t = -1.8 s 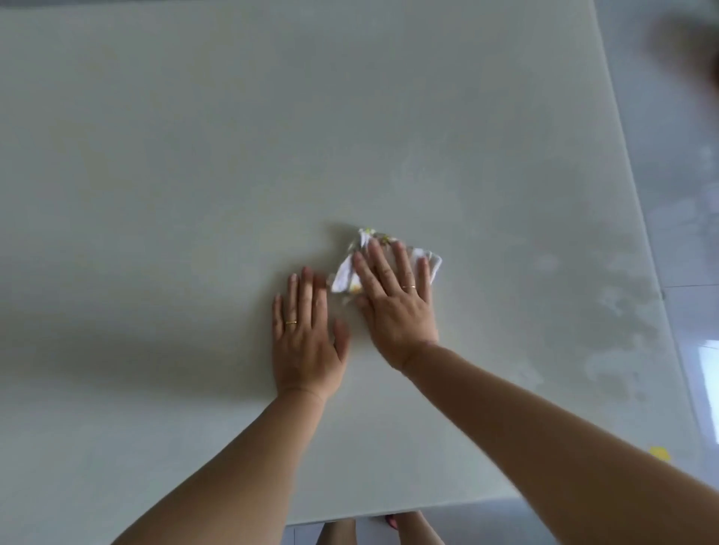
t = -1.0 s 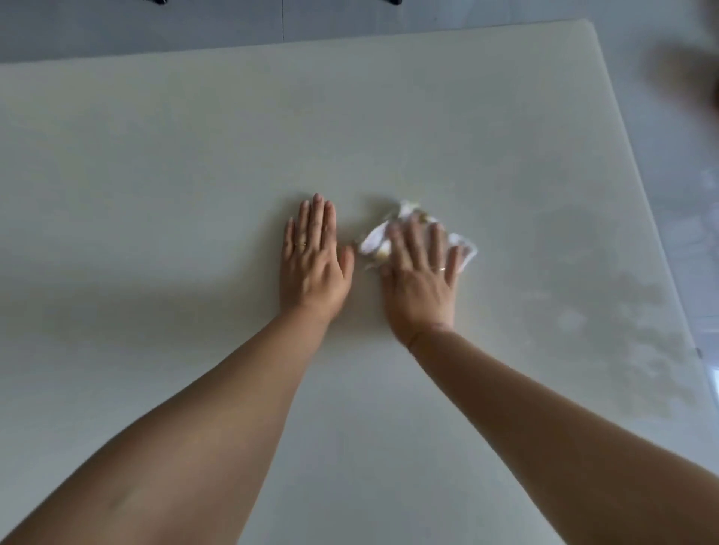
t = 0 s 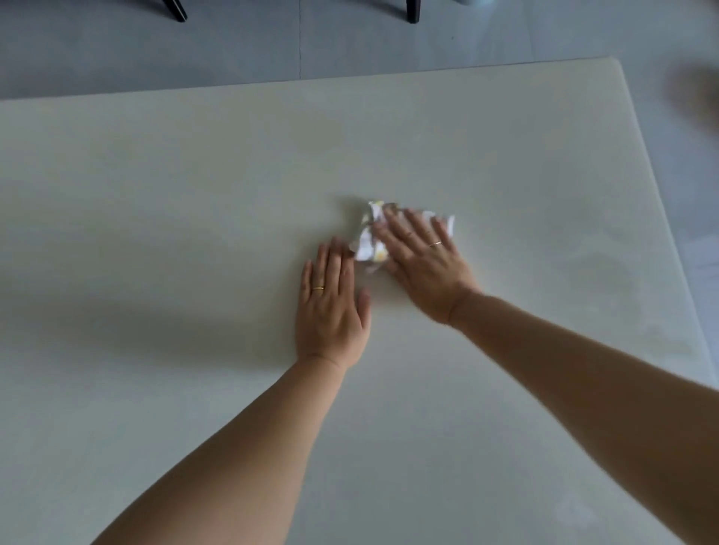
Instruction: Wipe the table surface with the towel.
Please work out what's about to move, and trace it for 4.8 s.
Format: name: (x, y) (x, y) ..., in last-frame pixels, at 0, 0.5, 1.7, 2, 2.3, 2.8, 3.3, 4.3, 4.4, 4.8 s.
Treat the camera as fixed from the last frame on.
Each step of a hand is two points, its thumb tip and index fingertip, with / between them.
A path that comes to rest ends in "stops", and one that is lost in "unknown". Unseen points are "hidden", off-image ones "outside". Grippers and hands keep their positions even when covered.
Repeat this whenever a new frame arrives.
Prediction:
white patterned towel: (399, 233) (432, 185) (401, 135) (379, 108) (458, 76) (487, 89) (466, 127) (489, 222) (489, 223) (545, 214)
left hand: (361, 286)/(342, 252) (360, 286)/(341, 250) (362, 204)/(338, 169) (361, 203)/(337, 169) (360, 205)/(337, 169) (359, 205)/(336, 169) (360, 205)/(337, 171) (359, 206)/(338, 168) (359, 213)/(335, 172) (434, 292)/(413, 251)
right hand: (386, 256)/(382, 218) (415, 204)/(414, 167) (387, 154)/(383, 119) (355, 126)/(359, 94) (432, 79)/(445, 57) (455, 92)/(469, 70) (439, 140)/(448, 110) (473, 252)/(480, 208) (467, 245)/(476, 204) (510, 228)/(518, 195)

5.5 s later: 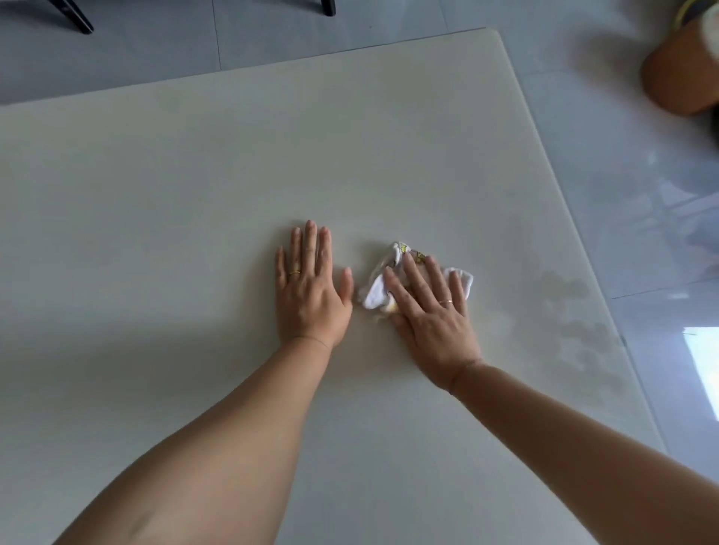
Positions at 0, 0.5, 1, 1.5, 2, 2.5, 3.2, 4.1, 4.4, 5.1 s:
white patterned towel: (415, 280) (445, 308) (480, 345) (520, 379) (544, 437) (527, 515) (518, 537) (533, 380) (497, 362) (521, 264)
left hand: (343, 271)/(321, 232) (345, 290)/(320, 249) (392, 390)/(368, 346) (387, 392)/(368, 347) (382, 446)/(353, 397) (390, 505)/(365, 451) (389, 509)/(364, 454) (449, 394)/(414, 353) stops
right hand: (391, 308)/(388, 270) (432, 335)/(424, 296) (467, 372)/(457, 330) (502, 402)/(501, 360) (517, 455)/(527, 411) (491, 540)/(502, 485) outside/(502, 522) (516, 401)/(495, 356) (474, 382)/(468, 338) (495, 275)/(506, 237)

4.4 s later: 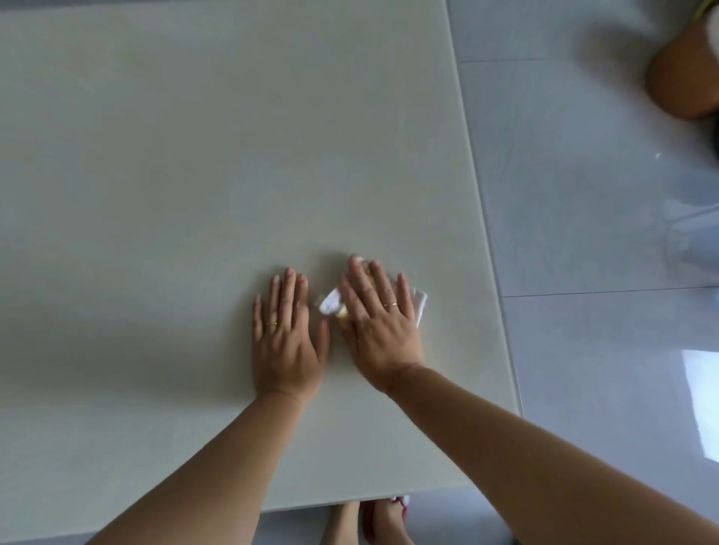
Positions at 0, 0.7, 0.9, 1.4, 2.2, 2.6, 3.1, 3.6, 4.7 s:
white patterned towel: (372, 297) (415, 212) (350, 245) (378, 171) (387, 98) (370, 71) (394, 15) outside (429, 93)
left hand: (320, 316)/(296, 281) (322, 321)/(298, 281) (322, 321)/(298, 282) (317, 209)/(299, 177) (322, 149)/(300, 121) (321, 151)/(300, 124) (321, 153)/(300, 125) (319, 152)/(298, 124) (380, 211)/(360, 179)
right hand: (345, 310)/(351, 272) (389, 219)/(407, 185) (324, 265)/(326, 227) (362, 187)/(358, 151) (370, 112)/(368, 78) (353, 83)/(351, 49) (374, 20)/outside outside (412, 111)/(414, 75)

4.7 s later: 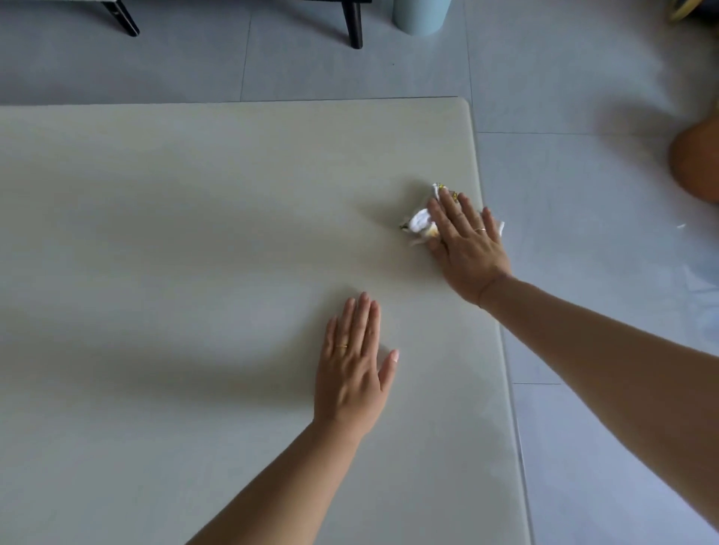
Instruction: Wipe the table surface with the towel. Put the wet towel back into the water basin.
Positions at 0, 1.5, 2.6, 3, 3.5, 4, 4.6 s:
white patterned towel: (449, 218) (466, 393) outside outside outside outside outside
left hand: (391, 348)/(371, 306) (408, 449)/(386, 395) outside/(375, 503) outside/(377, 502) outside/(377, 511) outside outside
right hand: (431, 235)/(435, 197) (445, 419)/(447, 371) outside/(452, 539) outside outside outside unknown

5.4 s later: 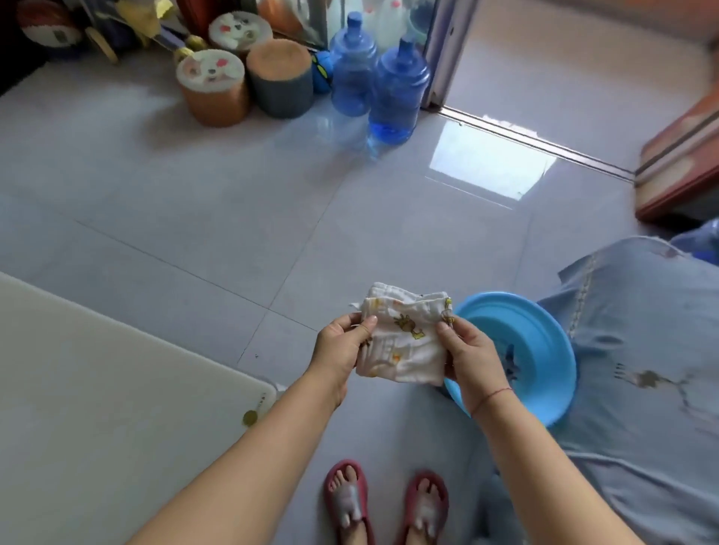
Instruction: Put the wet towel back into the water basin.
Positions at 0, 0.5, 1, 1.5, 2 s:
white patterned towel: (403, 335) (512, 420) (495, 420) (490, 421) (488, 420)
left hand: (376, 319)/(377, 318) (491, 404)/(490, 410) (481, 408)/(476, 409) (479, 430)/(491, 405) (474, 420)/(486, 407)
right hand: (435, 325)/(422, 317) (527, 430)/(529, 421) (509, 445)/(517, 416) (493, 443)/(501, 410) (505, 436)/(499, 415)

